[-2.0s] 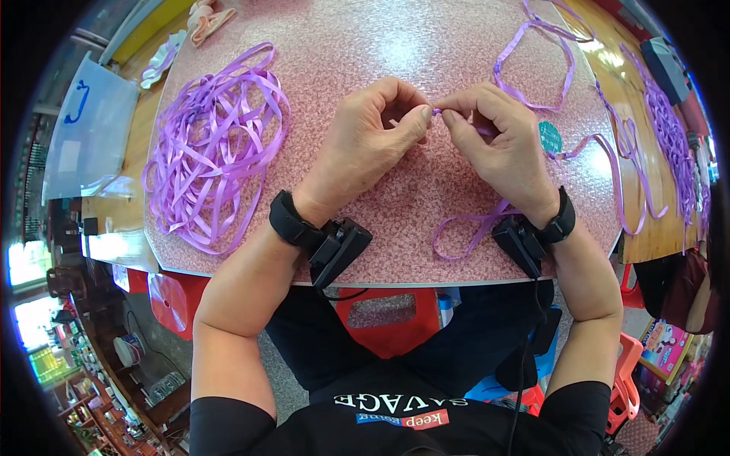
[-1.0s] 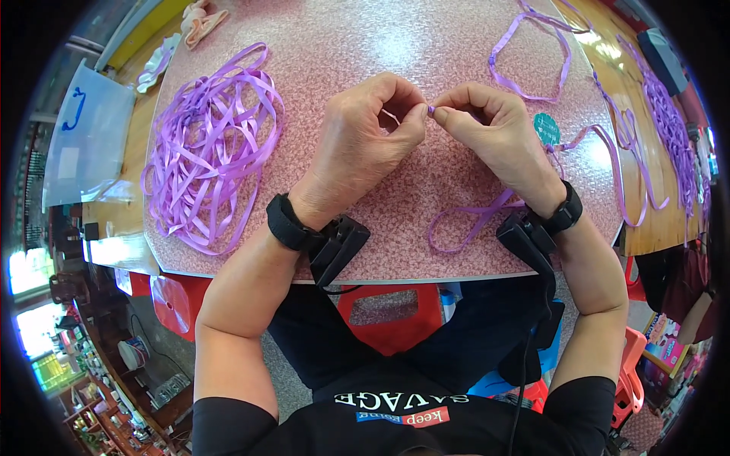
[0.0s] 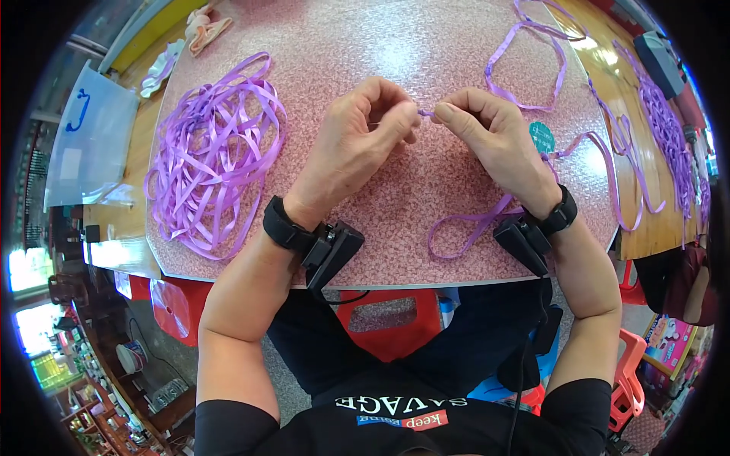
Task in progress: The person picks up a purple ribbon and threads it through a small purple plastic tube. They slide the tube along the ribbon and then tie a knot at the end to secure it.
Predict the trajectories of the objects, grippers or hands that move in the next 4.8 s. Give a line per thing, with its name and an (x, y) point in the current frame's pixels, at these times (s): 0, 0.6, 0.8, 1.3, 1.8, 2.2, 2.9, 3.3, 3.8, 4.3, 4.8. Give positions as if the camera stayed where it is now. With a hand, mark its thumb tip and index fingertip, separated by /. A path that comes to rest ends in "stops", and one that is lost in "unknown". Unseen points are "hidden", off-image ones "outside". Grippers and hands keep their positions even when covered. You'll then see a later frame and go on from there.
purple ribbon with plastic clasp: (481, 220) (486, 222) (496, 217) (491, 207) (492, 221) (475, 249) (460, 125) (550, 132) (500, 266) (460, 264) (455, 266)
left hand: (414, 105)/(416, 108) (407, 107)/(401, 133) (397, 98)/(388, 130) (343, 55)/(351, 78) (535, 187)/(532, 173) (555, 212)/(543, 197) (355, 121)/(349, 117) (248, 30)/(263, 26) (329, 111)/(345, 122) (434, 288)/(454, 270) (449, 309)/(459, 291)
right hand: (444, 110)/(438, 115) (443, 112)/(440, 111) (477, 94)/(466, 85) (546, 159)/(554, 156) (585, 138)/(557, 133) (623, 189)/(600, 174) (672, 238)/(671, 221) (671, 267)/(672, 254) (639, 270)/(632, 261) (494, 282)/(478, 257) (488, 302)/(477, 283)

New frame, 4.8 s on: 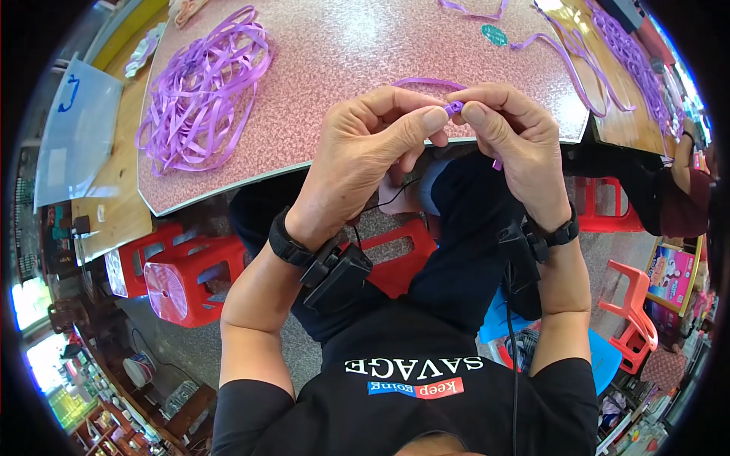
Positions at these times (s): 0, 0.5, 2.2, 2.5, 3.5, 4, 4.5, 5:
purple ribbon with plastic clasp: (431, 82) (437, 81) (432, 78) (437, 78) (426, 85) (430, 87) (350, 49) hidden
left hand: (437, 116)/(443, 112) (442, 114)/(446, 110) (438, 141)/(435, 122) (444, 143)/(444, 125) (442, 139)/(449, 117) (441, 145)/(444, 117) outside (192, 19)/outside
right hand: (471, 112)/(456, 101) (468, 117)/(464, 101) (465, 136)/(457, 115) (467, 138)/(469, 126) (482, 124)/(458, 118) (467, 141)/(467, 124) (510, 99)/(501, 75) (570, 60)/(570, 53)

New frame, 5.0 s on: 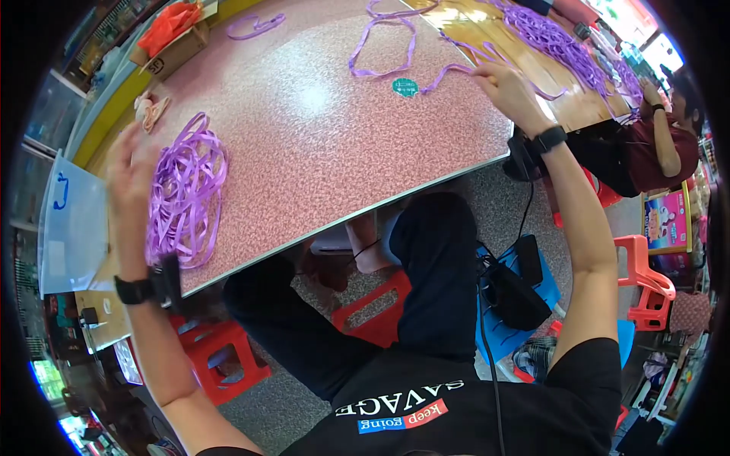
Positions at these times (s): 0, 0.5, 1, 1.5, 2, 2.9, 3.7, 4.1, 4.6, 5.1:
purple ribbon with plastic clasp: (485, 73) (474, 102) (375, 141) (384, 123) (375, 148) (330, 170) (344, 188) (334, 197) (330, 196) (330, 209)
left hand: (150, 147)/(138, 125) (375, 162)/(366, 122) (300, 174)/(305, 169) (187, 187)/(195, 178) (219, 187)/(237, 151) (325, 159)/(340, 137) (322, 179)/(331, 165) (314, 169)/(319, 151) (290, 161)/(291, 146) (304, 173)/(310, 160)
right hand: (475, 78)/(474, 71) (383, 113)/(380, 109) (532, 102)/(518, 96) (543, 109)/(536, 102) (510, 112)/(494, 94) (370, 170)/(352, 159) (345, 164)/(331, 154) (335, 168)/(324, 155) (340, 163)/(323, 151) (347, 168)/(323, 161)

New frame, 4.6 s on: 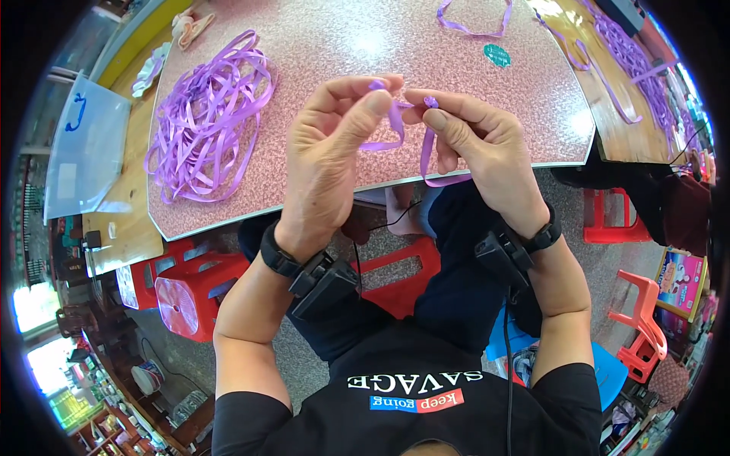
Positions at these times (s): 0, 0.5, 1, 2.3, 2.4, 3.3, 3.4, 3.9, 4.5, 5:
purple ribbon with plastic clasp: (424, 154) (422, 170) (418, 157) (404, 106) (402, 106) (408, 106) (408, 106) (412, 104) stops
left hand: (378, 95)/(379, 79) (390, 115)/(397, 101) (408, 130)/(409, 118) (414, 139)/(418, 126) (414, 142)/(418, 126) (422, 148)/(425, 136) (424, 144)/(428, 127) (418, 148)/(417, 120) (419, 162)/(423, 146) (418, 156)/(418, 144)
right hand: (433, 116)/(412, 96) (443, 124)/(412, 107) (435, 134)/(419, 108) (440, 140)/(435, 122) (440, 141)/(436, 124) (441, 148)/(438, 130) (448, 140)/(441, 116) (445, 149)/(440, 132) (446, 158)/(444, 143) (438, 154)/(431, 130)

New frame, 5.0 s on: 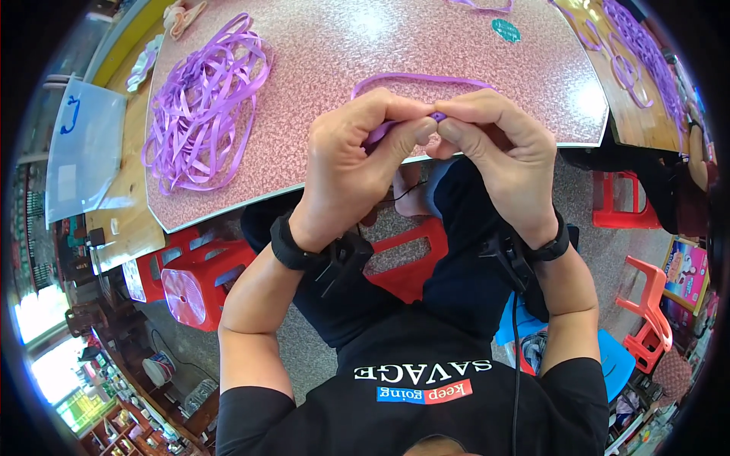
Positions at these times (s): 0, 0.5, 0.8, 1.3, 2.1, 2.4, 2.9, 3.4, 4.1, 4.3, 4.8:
purple ribbon with plastic clasp: (424, 78) (425, 74) (426, 74) (432, 75) (441, 76) (444, 75) (443, 74) (445, 74) (446, 75) (449, 77) (444, 73)
left hand: (428, 133)/(427, 120) (420, 141)/(419, 117) (414, 136)/(410, 113) (404, 136)/(400, 122) (403, 139)/(402, 136) (403, 137)/(402, 136) (403, 140)/(399, 130) (408, 137)/(403, 127) (410, 148)/(412, 130) (419, 154)/(417, 137) (418, 140)/(417, 122)
right hand: (449, 131)/(442, 104) (449, 125)/(433, 126) (451, 118)/(432, 127) (443, 116)/(427, 133) (437, 123)/(429, 151) (435, 123)/(421, 143) (431, 123)/(420, 140) (439, 121)/(421, 141) (440, 147)/(429, 134) (445, 152)/(435, 141) (443, 139)/(421, 146)

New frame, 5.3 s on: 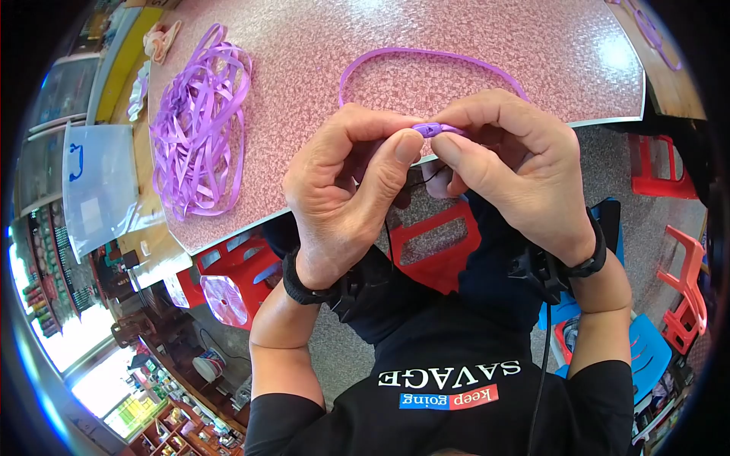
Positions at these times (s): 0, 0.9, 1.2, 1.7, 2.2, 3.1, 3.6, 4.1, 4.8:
purple ribbon with plastic clasp: (431, 52) (424, 51) (385, 57) (120, 161) hidden hidden hidden hidden hidden
purple ribbon loop with clasp: hidden hidden outside outside outside (472, 33) (426, 33) (119, 94) hidden
left hand: (410, 143)/(411, 126) (421, 154)/(410, 128) (342, 117)/(332, 96) (93, 119)/(88, 116) (398, 24)/(391, 13) (413, 145)/(427, 123) (299, 101)/(302, 85) (100, 106)/(97, 96) (473, 78)/(483, 82)
right hand: (449, 144)/(436, 125) (450, 150)/(436, 126) (474, 144)/(463, 102) unknown

